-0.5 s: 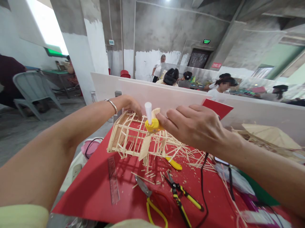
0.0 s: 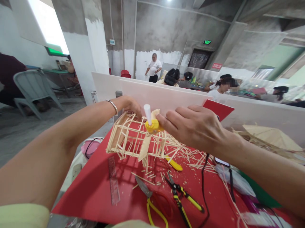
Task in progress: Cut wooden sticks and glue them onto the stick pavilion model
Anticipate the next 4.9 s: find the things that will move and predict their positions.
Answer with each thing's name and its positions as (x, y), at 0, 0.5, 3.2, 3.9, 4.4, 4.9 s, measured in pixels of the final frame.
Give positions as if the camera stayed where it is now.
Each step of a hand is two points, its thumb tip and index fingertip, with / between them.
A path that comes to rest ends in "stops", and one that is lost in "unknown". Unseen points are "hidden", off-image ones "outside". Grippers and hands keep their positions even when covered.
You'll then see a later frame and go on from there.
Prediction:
yellow hot glue gun: (152, 126) (160, 123) (196, 184) (196, 180) (194, 181) (194, 181)
right hand: (168, 120)/(163, 119) (174, 119)/(168, 114) (195, 193)/(198, 193) (195, 186)/(200, 189) (165, 177)/(165, 169) (141, 188)/(144, 176)

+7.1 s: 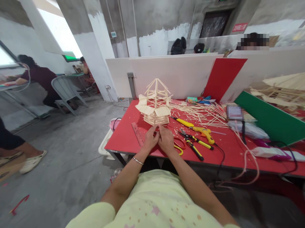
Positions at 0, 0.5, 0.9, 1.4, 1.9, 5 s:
left hand: (158, 133)/(158, 124) (158, 133)/(158, 125) (158, 133)/(159, 125) (157, 132)/(155, 122) (154, 122)/(150, 118) (148, 126)/(146, 122)
right hand: (159, 133)/(159, 124) (159, 133)/(159, 124) (160, 134)/(158, 125) (160, 133)/(163, 123) (172, 119)/(175, 113) (168, 119)/(167, 115)

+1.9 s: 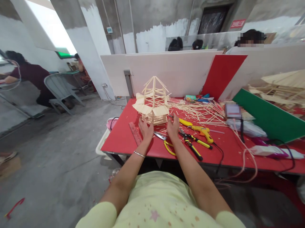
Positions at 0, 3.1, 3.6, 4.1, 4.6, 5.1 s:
left hand: (151, 122)/(148, 117) (145, 126)/(143, 122) unknown
right hand: (170, 118)/(173, 112) (166, 119)/(165, 114) (165, 119)/(166, 114) (166, 120)/(166, 113) (167, 120)/(166, 113) (166, 121)/(165, 115)

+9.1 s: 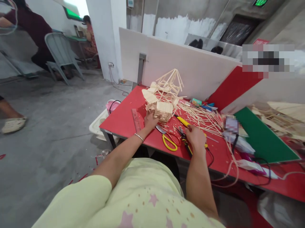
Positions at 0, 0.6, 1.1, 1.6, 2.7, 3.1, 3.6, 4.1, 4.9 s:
yellow hot glue gun: (204, 138) (208, 134) (182, 105) (181, 106) (180, 108) (180, 107) (185, 106) (186, 109) (184, 111)
right hand: (188, 129)/(191, 127) (206, 138)/(206, 140) (180, 114)/(183, 107) (178, 116)/(183, 108) (179, 118)/(185, 110) (179, 116)/(184, 109) (183, 115)/(188, 108) (184, 119)/(190, 111) (183, 120)/(188, 112)

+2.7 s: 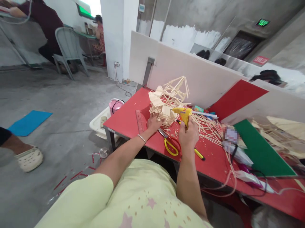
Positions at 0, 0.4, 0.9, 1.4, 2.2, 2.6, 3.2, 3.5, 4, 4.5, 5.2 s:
yellow hot glue gun: (184, 114) (184, 113) (189, 113) (189, 116) (187, 117) (189, 116) (190, 115) (188, 123) (190, 121) (192, 111) (181, 109)
right hand: (184, 123)/(190, 117) (184, 122)/(189, 115) (188, 122)/(193, 115) (189, 125)/(195, 118) (187, 126)/(193, 119) (189, 124)/(194, 117) (190, 124)/(195, 117) (189, 129)/(195, 122) (190, 128)/(195, 121) (189, 119)/(196, 113) (179, 116)/(184, 112)

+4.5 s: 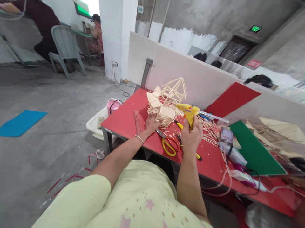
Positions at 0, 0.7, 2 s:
yellow hot glue gun: (189, 112) (179, 110) (178, 113)
left hand: (162, 121)/(157, 114) (163, 121)/(157, 114) (163, 129)/(165, 117)
right hand: (187, 120)/(193, 114) (177, 117)/(181, 113) (176, 118)/(182, 113)

